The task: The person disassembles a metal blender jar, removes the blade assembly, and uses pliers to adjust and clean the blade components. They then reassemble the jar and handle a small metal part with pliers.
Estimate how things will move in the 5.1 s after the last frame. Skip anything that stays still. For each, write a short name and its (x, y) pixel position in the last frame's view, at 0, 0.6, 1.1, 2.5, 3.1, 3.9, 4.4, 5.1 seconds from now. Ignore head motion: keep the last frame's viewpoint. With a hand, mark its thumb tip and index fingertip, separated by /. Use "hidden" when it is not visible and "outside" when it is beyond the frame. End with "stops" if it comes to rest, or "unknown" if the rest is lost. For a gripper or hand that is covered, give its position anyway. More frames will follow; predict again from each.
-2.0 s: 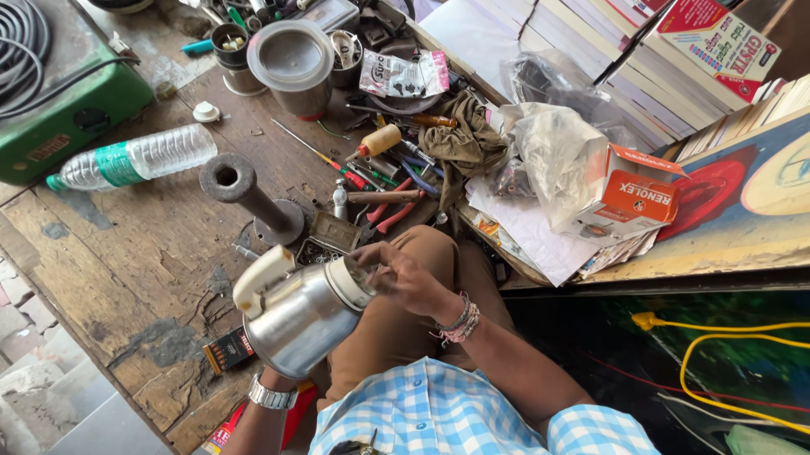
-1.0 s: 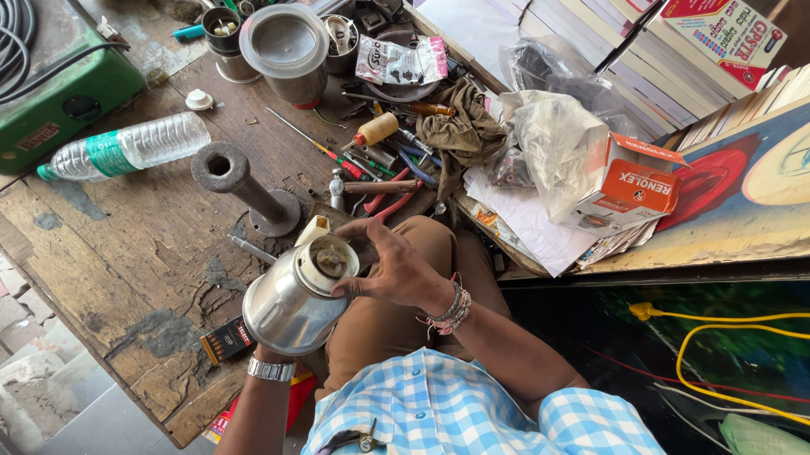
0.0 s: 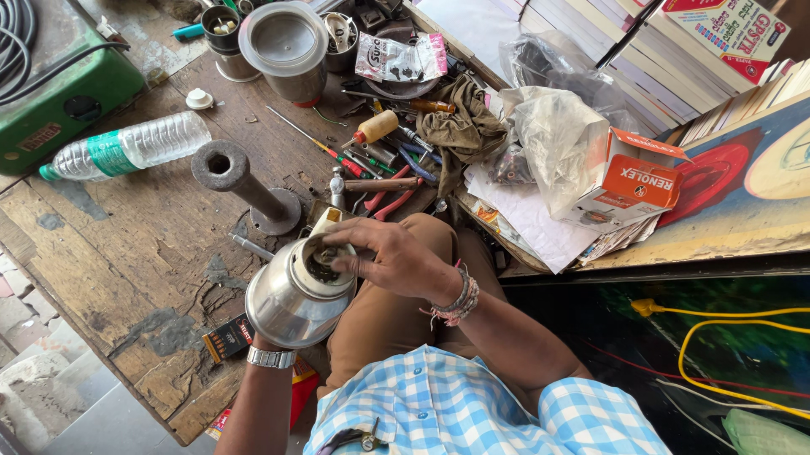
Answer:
steel blender jar with cream handle: (300, 292) (306, 306) (284, 297) (284, 296) (306, 289) (311, 289) (315, 287) (325, 299)
small round brownish disc: (333, 255) (378, 186) (360, 192) (348, 204) (348, 204) (348, 204) (351, 196) (362, 269)
left hand: (285, 271)/(309, 250) (281, 281)/(299, 265) (258, 274)/(278, 255) (259, 274)/(284, 257) (286, 266)/(310, 250) (286, 268)/(308, 255) (299, 265)/(324, 249) (302, 279)/(329, 259)
right hand: (334, 276)/(324, 241) (386, 185)/(379, 186) (367, 190)/(367, 194) (336, 240)/(333, 232) (334, 272)/(328, 263) (363, 202)/(363, 193) (353, 204)/(356, 194) (372, 285)/(353, 268)

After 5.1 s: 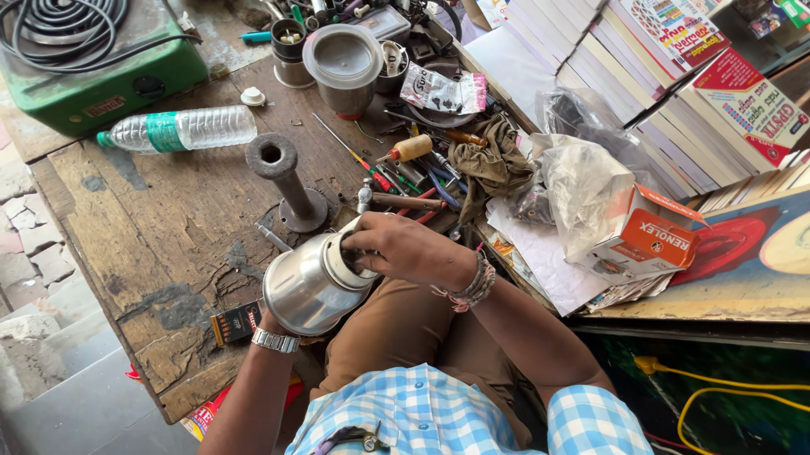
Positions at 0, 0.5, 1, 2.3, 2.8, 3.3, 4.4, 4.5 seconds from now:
steel blender jar with cream handle: (318, 283) (314, 278) (310, 289) (313, 267) (309, 271) (305, 280) (310, 264) (310, 262)
small round brownish disc: (353, 250) (358, 245) (337, 249) (345, 227) (342, 235) (328, 239) (350, 225) (350, 223)
left hand: (300, 259)/(330, 247) (295, 259)/(325, 248) (297, 261)/(326, 250) (299, 239)/(330, 226) (296, 249)/(324, 236) (289, 258)/(319, 246) (305, 253)/(327, 246) (306, 253)/(328, 245)
right hand: (360, 267)/(345, 248) (357, 260)/(352, 242) (367, 260)/(352, 266) (356, 231)/(348, 220) (348, 250)/(338, 229) (357, 247)/(338, 246) (359, 232)/(363, 216) (355, 237)/(358, 221)

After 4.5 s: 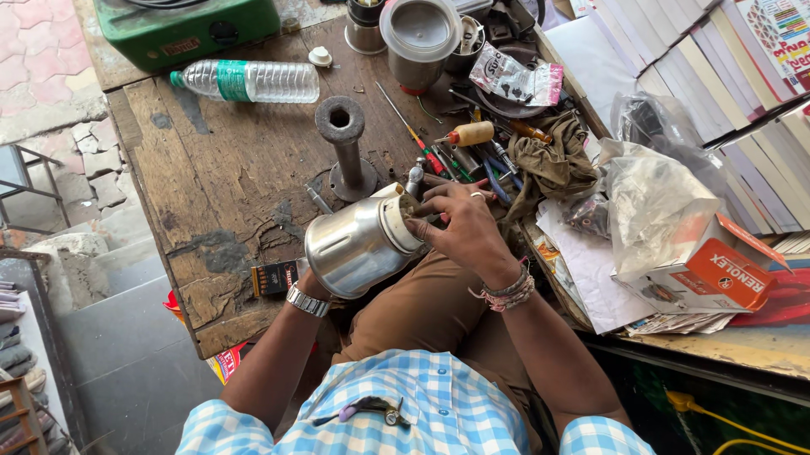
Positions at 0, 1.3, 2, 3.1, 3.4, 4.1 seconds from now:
steel blender jar with cream handle: (362, 243) (357, 264) (437, 235) (387, 232) (391, 225) (432, 271)
small round brownish disc: (410, 212) (397, 234) hidden hidden hidden hidden
left hand: (357, 231)/(378, 227) (369, 247)/(384, 244) (346, 212)/(351, 204) (340, 187)/(376, 192) (345, 187)/(364, 186) (387, 196)/(391, 203)
right hand: (414, 227)/(418, 211) (403, 252)/(393, 226) (456, 195)/(428, 187) (480, 175)/(483, 175) (458, 190)/(461, 184) (439, 226)/(421, 224)

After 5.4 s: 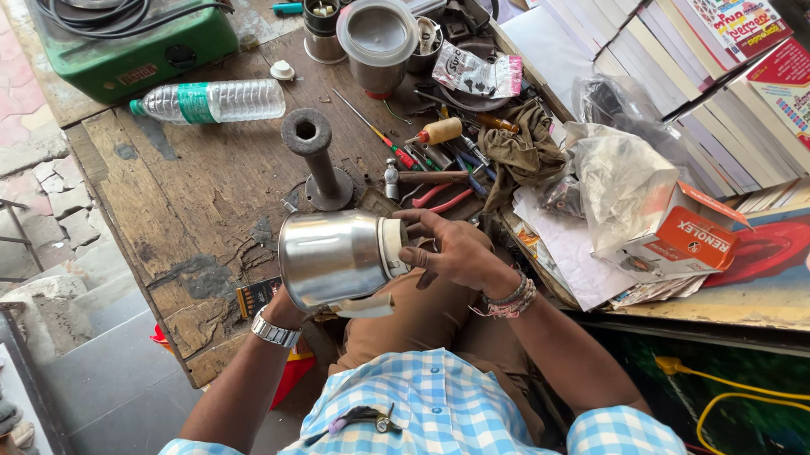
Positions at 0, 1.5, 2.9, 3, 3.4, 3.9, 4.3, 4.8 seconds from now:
steel blender jar with cream handle: (339, 258) (327, 298) (336, 234) (341, 227) (371, 213) (384, 210) (386, 214) (392, 223)
red-handled pliers: (437, 200) (457, 200) (500, 151) (504, 163) (445, 209) (435, 206) (437, 211) (447, 227)
left hand: (330, 268)/(342, 236) (323, 273)/(352, 269) (299, 210)/(318, 215) (299, 209)/(318, 205) (320, 197)/(334, 190) (318, 188)/(345, 179) (323, 188)/(345, 182) (341, 222)/(348, 219)
right hand: (404, 261)/(395, 217) (417, 219)/(413, 211) (514, 169)/(500, 152) (496, 193)/(488, 171) (481, 228)/(472, 205) (457, 225)/(457, 196) (457, 233)/(461, 216) (470, 245)/(442, 228)

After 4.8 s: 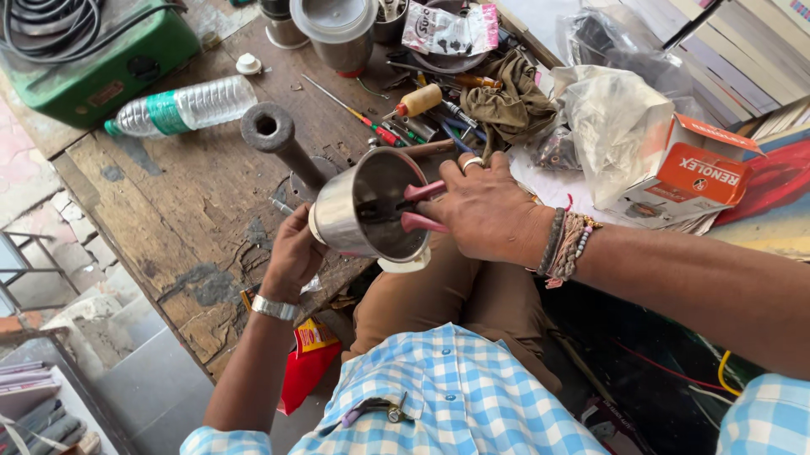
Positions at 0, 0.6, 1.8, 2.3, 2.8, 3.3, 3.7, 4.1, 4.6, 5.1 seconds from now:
steel blender jar with cream handle: (371, 207) (362, 211) (363, 213) (397, 197) (350, 239) (335, 261) (341, 249) (343, 252) (380, 221) (426, 220)
red-handled pliers: (411, 207) (397, 210) (403, 129) (388, 123) stops
left hand: (318, 214)/(325, 210) (306, 215)/(314, 202) (319, 207)/(338, 200) (316, 199)/(307, 190) (372, 240)/(368, 218) (362, 254)/(359, 232) (367, 256)/(365, 231) (372, 250)/(370, 224) (404, 298)/(388, 240) (405, 273)/(388, 265)
right hand: (440, 221)/(412, 208) (423, 230)/(444, 212) (395, 182)/(395, 155) (423, 163)/(394, 156) (409, 245)/(395, 187) (402, 267)/(391, 225) (427, 223)/(415, 206) (408, 267)/(394, 198) (436, 183)/(395, 186) (422, 190)/(392, 189)

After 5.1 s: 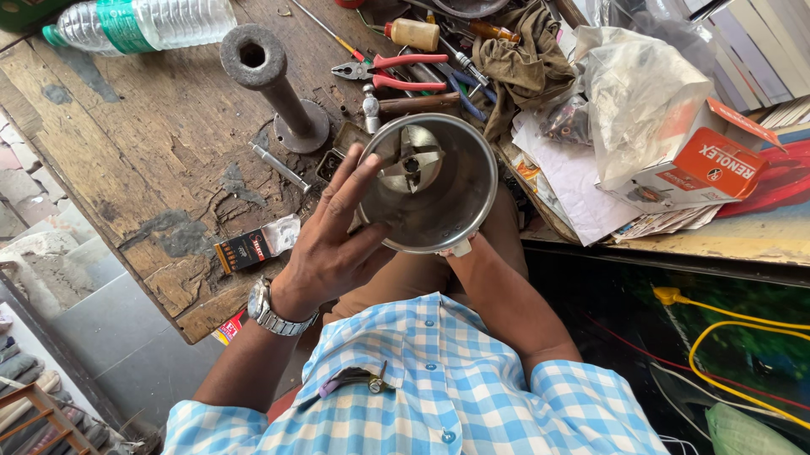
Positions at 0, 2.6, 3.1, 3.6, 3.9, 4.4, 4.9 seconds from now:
steel blender jar with cream handle: (424, 185) (137, 85) stops
small yellow oil bottle with red nozzle: (413, 34) (381, 17) (375, 16) (394, 3) (391, 8) stops
right hand: (419, 150)/(386, 145) (386, 45)/outside (373, 33)/(384, 13) (382, 18)/outside (399, 19)/outside outside (414, 69)/(410, 54)

